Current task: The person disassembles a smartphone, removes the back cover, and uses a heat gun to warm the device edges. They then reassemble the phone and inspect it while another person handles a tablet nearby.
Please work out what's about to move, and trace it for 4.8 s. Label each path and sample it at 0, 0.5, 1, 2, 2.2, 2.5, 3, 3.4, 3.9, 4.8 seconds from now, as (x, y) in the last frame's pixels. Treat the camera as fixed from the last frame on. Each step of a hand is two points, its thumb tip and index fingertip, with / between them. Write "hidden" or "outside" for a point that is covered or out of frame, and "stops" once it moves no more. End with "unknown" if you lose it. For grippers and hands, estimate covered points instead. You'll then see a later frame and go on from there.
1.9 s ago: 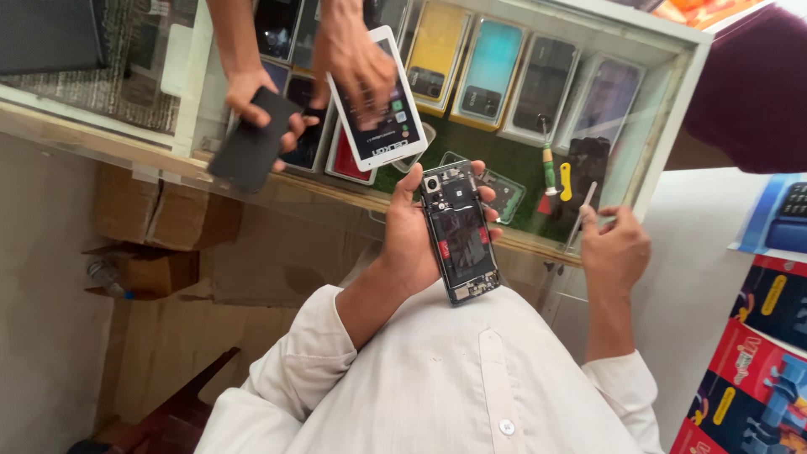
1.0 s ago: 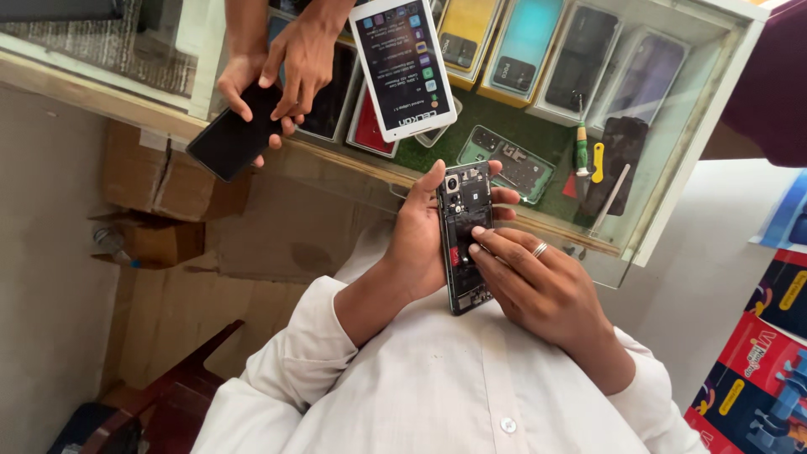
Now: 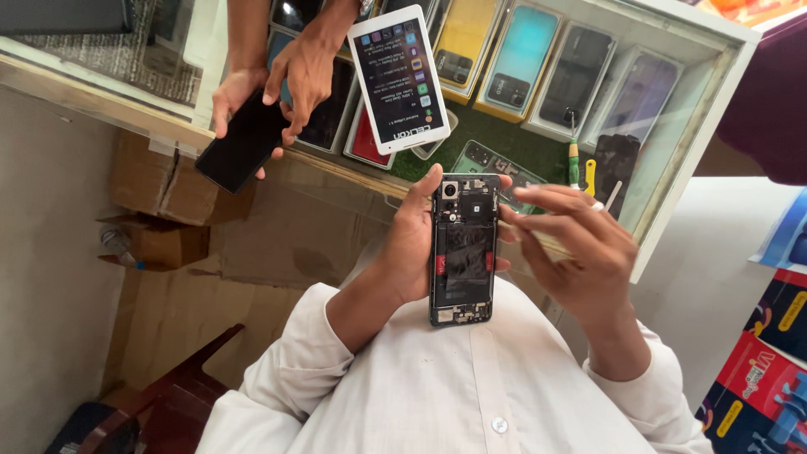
green smartphone with exposed internals: (464, 250) (505, 261) (549, 266) (612, 420) (687, 430) (702, 392) (718, 416) outside outside outside
black motherboard cover with film flap: (465, 227) (508, 238) (558, 243) (678, 395) (798, 400) outside outside outside outside (754, 303)
left hand: (432, 164)/(508, 180) (482, 180)/(533, 204) (549, 184)/(595, 225) (610, 244)/(697, 335) (691, 227)/(803, 327) (731, 208)/(801, 279) (741, 268)/outside (711, 325)/outside (605, 324)/(769, 390) outside
right hand: (514, 222)/(522, 215) (535, 243)/(545, 231) (584, 257)/(597, 239) (745, 414)/(799, 367) outside outside outside outside outside (776, 354)/outside

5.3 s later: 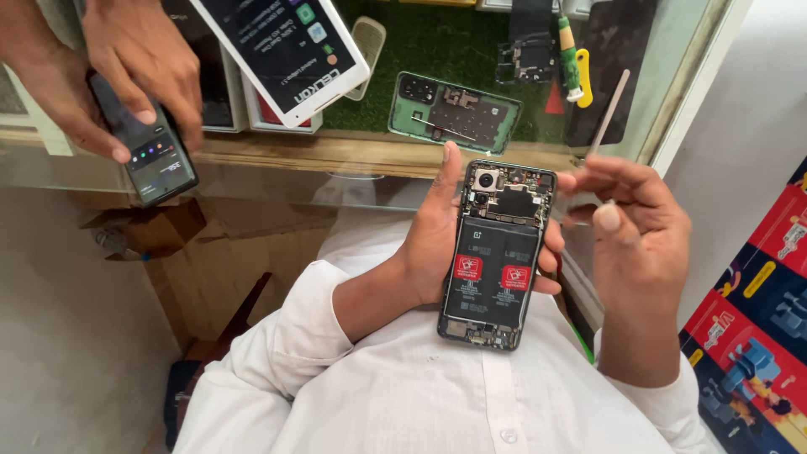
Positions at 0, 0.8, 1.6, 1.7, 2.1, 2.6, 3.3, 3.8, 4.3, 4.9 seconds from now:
green smartphone with exposed internals: (497, 255) (546, 277) (589, 272) (584, 267) (576, 231) (524, 151) (430, 70) (432, 86) (411, 107) (407, 141)
left hand: (440, 139)/(562, 186) (475, 182)/(572, 223) (576, 200)/(655, 197) (593, 213)/(663, 187) (587, 288)/(621, 168) (497, 224)/(559, 72) (382, 108)/(466, 21) (392, 130)/(464, 32) (370, 100)/(461, 46) (364, 92)/(466, 69)
right hand: (602, 205)/(597, 163) (609, 272)/(602, 165) (649, 251)/(631, 147) (636, 241)/(618, 138) (593, 215)/(582, 133) (528, 126)/(524, 61) (447, 85)/(444, 3) (450, 84)/(435, 24) (450, 99)/(434, 31) (447, 110)/(441, 42)

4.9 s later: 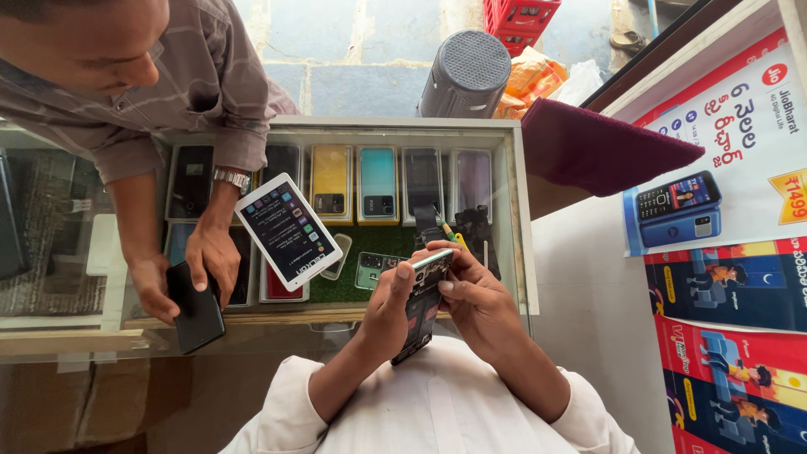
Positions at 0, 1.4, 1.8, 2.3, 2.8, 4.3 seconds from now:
green smartphone with exposed internals: (422, 304) (436, 305) (434, 312) (436, 322) (439, 346) (442, 340)
left hand: (401, 266)/(452, 257) (421, 270)/(463, 260) (407, 262)/(451, 271) (380, 260)/(451, 259) (381, 287)/(443, 281) (358, 272)/(448, 256)
right hand: (445, 282)/(434, 247) (463, 290)/(445, 251) (467, 285)/(448, 253) (509, 313)/(494, 290) (487, 361)/(478, 335) (649, 402)/(608, 377)

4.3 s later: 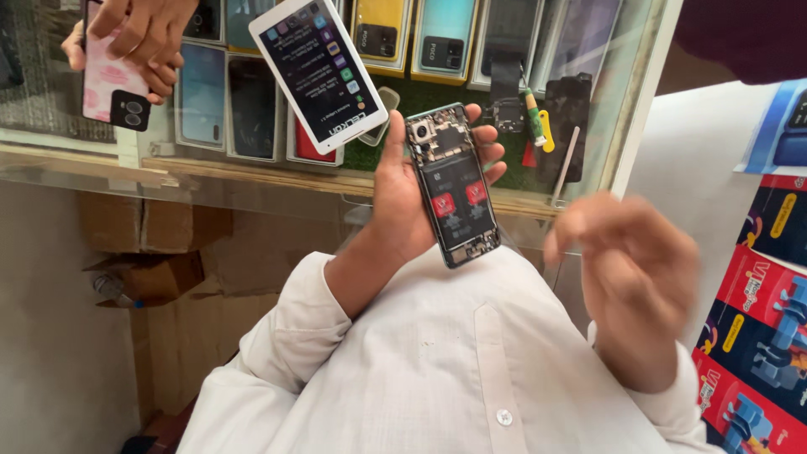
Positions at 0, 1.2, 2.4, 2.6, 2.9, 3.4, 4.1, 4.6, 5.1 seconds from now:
green smartphone with exposed internals: (453, 185) (442, 182) (408, 195) (410, 193) (417, 183) (411, 187) (357, 205) (351, 222) (364, 229)
green phone back cover: (432, 171) (432, 171) (432, 171) (432, 171) (432, 171) (432, 171) (432, 171) (439, 175) (485, 187)
yellow pry tool: (545, 131) (545, 131) (510, 133) (510, 132) (511, 129) (531, 173) (520, 188) (544, 190) (544, 190)
left hand: (389, 111)/(476, 110) (378, 107)/(474, 102) (403, 164)/(423, 120) (403, 159)/(430, 115) (397, 151)/(446, 106) (379, 140)/(449, 117) (302, 164)/(380, 146) (298, 187)/(372, 168) (311, 193)/(385, 175)
right hand: (597, 248)/(575, 229) (481, 235)/(466, 212) (513, 136)/(523, 129) (505, 136)/(523, 132) (514, 136)/(523, 138) (535, 158)/(543, 142) (515, 189)/(519, 175) (452, 211)/(452, 159) (495, 180)/(518, 149)

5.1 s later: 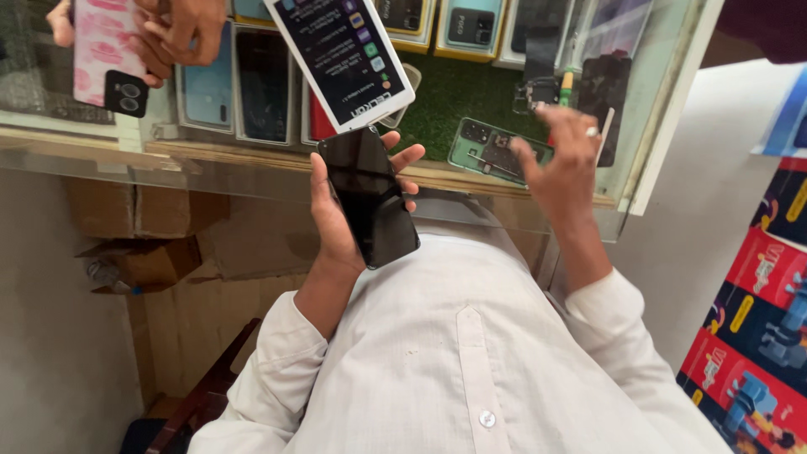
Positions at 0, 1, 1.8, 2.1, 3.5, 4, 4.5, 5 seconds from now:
green smartphone with exposed internals: (369, 197) (378, 181) (382, 178) (386, 176) (398, 166) (422, 142) (476, 130) (512, 143)
black motherboard cover with film flap: (538, 78) (503, 130) (585, 83) (602, 70) (606, 130) stops
green phone back cover: (501, 151) (510, 142) (577, 102) (592, 90) (645, 133) stops
slim metal tweezers: (604, 137) (604, 137) (604, 137) (604, 137) (604, 137) (614, 103) (711, 105) (711, 105)
left hand: (308, 154)/(393, 135) (320, 134)/(409, 119) (322, 130)/(412, 113) (326, 127)/(416, 111) (337, 115)/(430, 99) (361, 82)/(464, 74) (424, 59)/(535, 54) (451, 112)/(505, 116)
right hand: (512, 143)/(539, 107) (499, 173)/(507, 106) (551, 139)/(598, 62) (555, 131)/(608, 52) (587, 130)/(607, 120) (567, 125)/(581, 107) (505, 185)/(488, 174) (527, 195)/(516, 188)

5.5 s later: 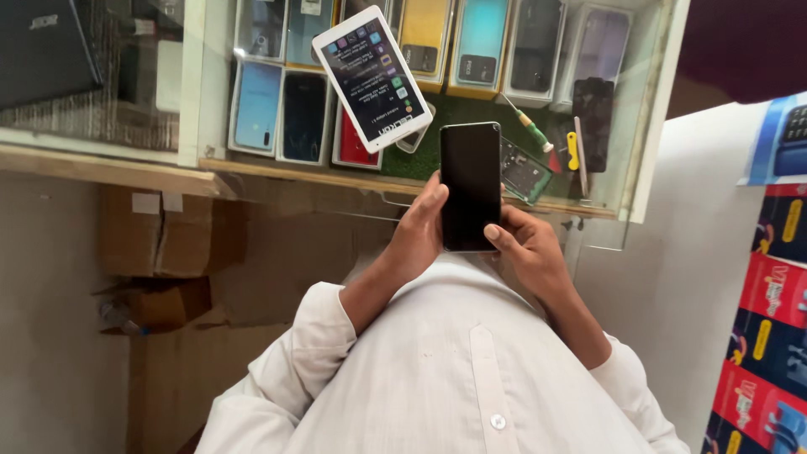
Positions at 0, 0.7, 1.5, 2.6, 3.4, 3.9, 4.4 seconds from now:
green smartphone with exposed internals: (470, 187) (437, 197) (427, 207) (381, 134) (363, 131) (421, 126) (445, 142)
white tablet with gold back: (371, 79) (371, 79) (371, 79) (424, 51) (426, 52) (679, 310) (577, 348)
left hand: (441, 185)/(474, 165) (408, 193)/(441, 169) (403, 186)/(437, 188) (338, 119)/(388, 105) (318, 125)/(368, 104) (374, 108)/(431, 96) (405, 117)/(460, 108)
right hand: (489, 226)/(478, 218) (483, 214)/(456, 228) (454, 198)/(427, 191) (401, 88)/(475, 47) (416, 75)/(442, 49) (646, 280)/(580, 230) (545, 396)/(512, 293)

